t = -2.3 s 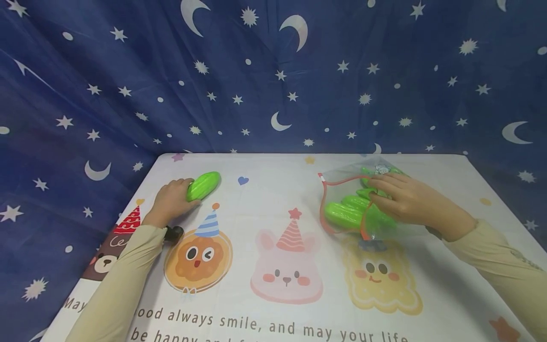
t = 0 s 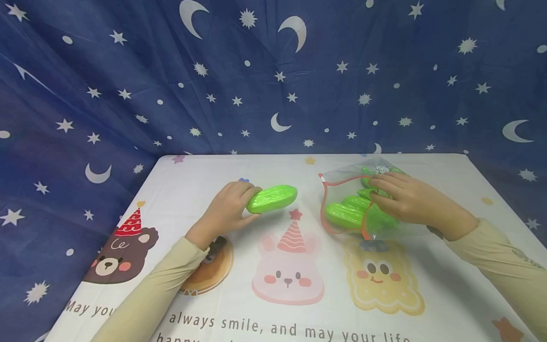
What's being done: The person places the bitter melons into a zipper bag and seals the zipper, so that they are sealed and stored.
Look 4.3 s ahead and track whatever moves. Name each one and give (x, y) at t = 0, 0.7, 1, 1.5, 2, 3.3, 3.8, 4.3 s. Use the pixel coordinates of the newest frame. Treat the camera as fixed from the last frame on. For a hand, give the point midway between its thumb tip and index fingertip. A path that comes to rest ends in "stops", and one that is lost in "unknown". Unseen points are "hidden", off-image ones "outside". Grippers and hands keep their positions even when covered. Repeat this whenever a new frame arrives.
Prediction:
green toy bitter melon: (272, 199) (302, 216) (307, 222) (312, 218) (322, 218) (332, 205) (344, 200) (346, 203)
left hand: (260, 202) (289, 217) (294, 221) (301, 217) (314, 217) (322, 204) (334, 201) (334, 201)

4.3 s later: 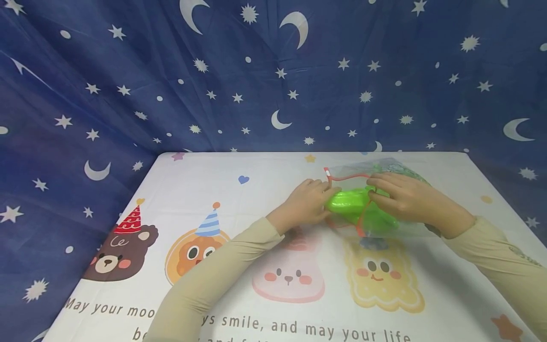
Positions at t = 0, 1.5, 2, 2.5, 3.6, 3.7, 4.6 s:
green toy bitter melon: (348, 201) (356, 181) (356, 181) (356, 181) hidden hidden hidden
clear printed bag with red zipper: (374, 196) (375, 197) (378, 198) (380, 202) (362, 197) (363, 197) (367, 205)
left hand: (335, 199) (327, 183) (321, 170) (317, 170) (305, 185) (305, 184) (315, 196)
right hand: (371, 195) (375, 195) (370, 205) (358, 226) (348, 249) (346, 246) (323, 203)

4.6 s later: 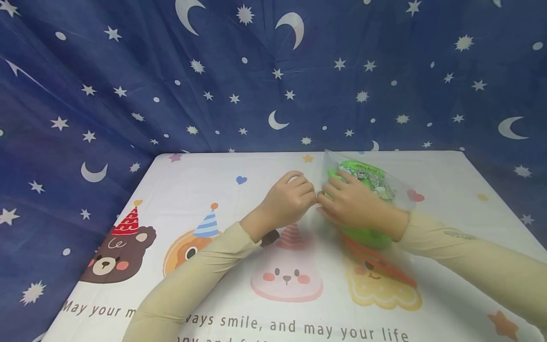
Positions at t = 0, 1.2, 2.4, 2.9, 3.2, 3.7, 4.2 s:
clear printed bag with red zipper: (363, 204) (363, 204) (356, 200) (344, 194) (338, 191) (326, 188) (314, 189)
left hand: (312, 196) (315, 202) (295, 195) (278, 188) (270, 187) (257, 182) (246, 193)
right hand: (320, 202) (329, 209) (330, 215) (335, 218) (340, 222) (339, 226) (349, 230)

